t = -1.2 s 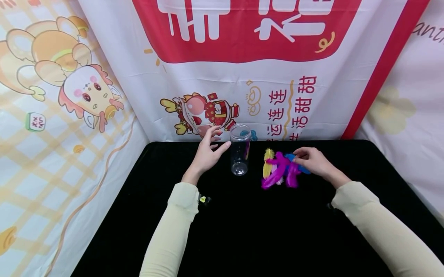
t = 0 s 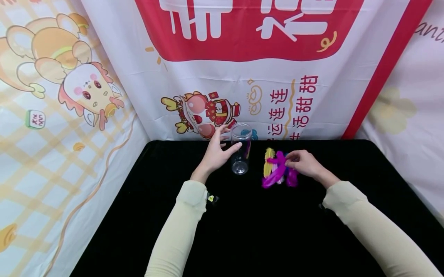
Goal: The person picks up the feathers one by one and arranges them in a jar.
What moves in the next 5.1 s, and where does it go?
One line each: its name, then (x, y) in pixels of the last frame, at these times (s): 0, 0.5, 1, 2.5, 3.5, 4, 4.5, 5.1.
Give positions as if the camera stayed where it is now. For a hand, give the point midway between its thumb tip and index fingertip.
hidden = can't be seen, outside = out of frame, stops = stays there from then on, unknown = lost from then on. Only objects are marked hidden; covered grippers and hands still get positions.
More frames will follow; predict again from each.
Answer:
magenta feather: (275, 175) (275, 175) (275, 175) (271, 174) (268, 161) (269, 152) (270, 141) (269, 127)
left hand: (231, 133) (232, 135) (234, 136) (238, 134) stops
right hand: (282, 161) (280, 164) (278, 166) (275, 162) (275, 151) (276, 140) (277, 130) (276, 115)

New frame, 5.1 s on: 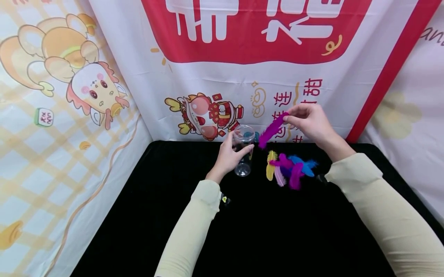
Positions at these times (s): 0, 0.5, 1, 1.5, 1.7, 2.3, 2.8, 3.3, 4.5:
magenta feather: (273, 129) (271, 123) (269, 119) (265, 117) (263, 118) (259, 121) (256, 124) (253, 126) (247, 133)
right hand: (280, 117) (279, 110) (277, 107) (274, 105) (272, 105) (266, 111) (264, 113) (261, 115) (252, 122)

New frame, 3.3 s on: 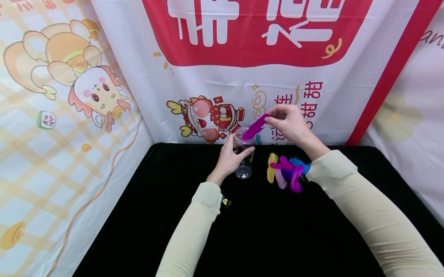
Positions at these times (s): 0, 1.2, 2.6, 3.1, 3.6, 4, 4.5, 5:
magenta feather: (254, 129) (247, 135) (244, 144) (244, 165) stops
right hand: (261, 118) (252, 124) (247, 132) (247, 132) (250, 131) (254, 132) (259, 135) (265, 141)

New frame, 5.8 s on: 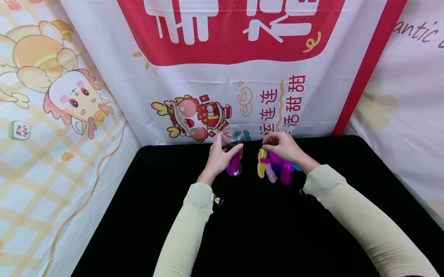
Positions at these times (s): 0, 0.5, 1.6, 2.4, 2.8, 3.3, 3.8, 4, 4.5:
right hand: (259, 146) (262, 148) (266, 155) (266, 161) stops

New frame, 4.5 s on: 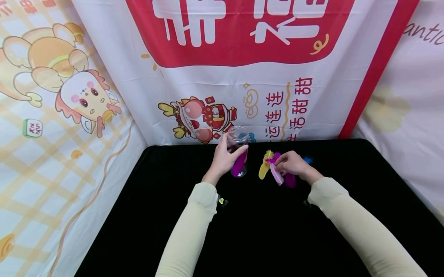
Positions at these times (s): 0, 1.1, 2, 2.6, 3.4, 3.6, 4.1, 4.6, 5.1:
light pink feather: (276, 174) (277, 172) (275, 185) (273, 189) (274, 189) (273, 187) (270, 180) (270, 169) (269, 158)
right hand: (272, 167) (272, 164) (269, 178) (268, 182) (268, 183) (267, 181) (265, 174) (266, 165) (265, 155)

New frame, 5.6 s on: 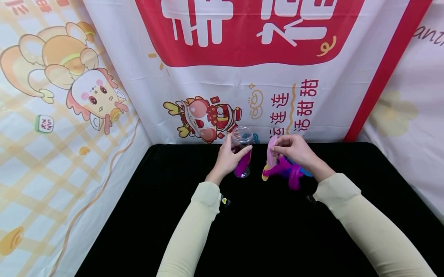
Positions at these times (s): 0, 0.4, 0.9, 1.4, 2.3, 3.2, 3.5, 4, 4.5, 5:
light pink feather: (271, 152) (270, 149) (269, 148) (266, 142) (264, 126) (257, 118) (256, 119) (254, 122) (252, 127) (251, 130)
right hand: (267, 148) (266, 146) (265, 144) (262, 139) (263, 123) (256, 115) (255, 117) (255, 120) (253, 125) (250, 128)

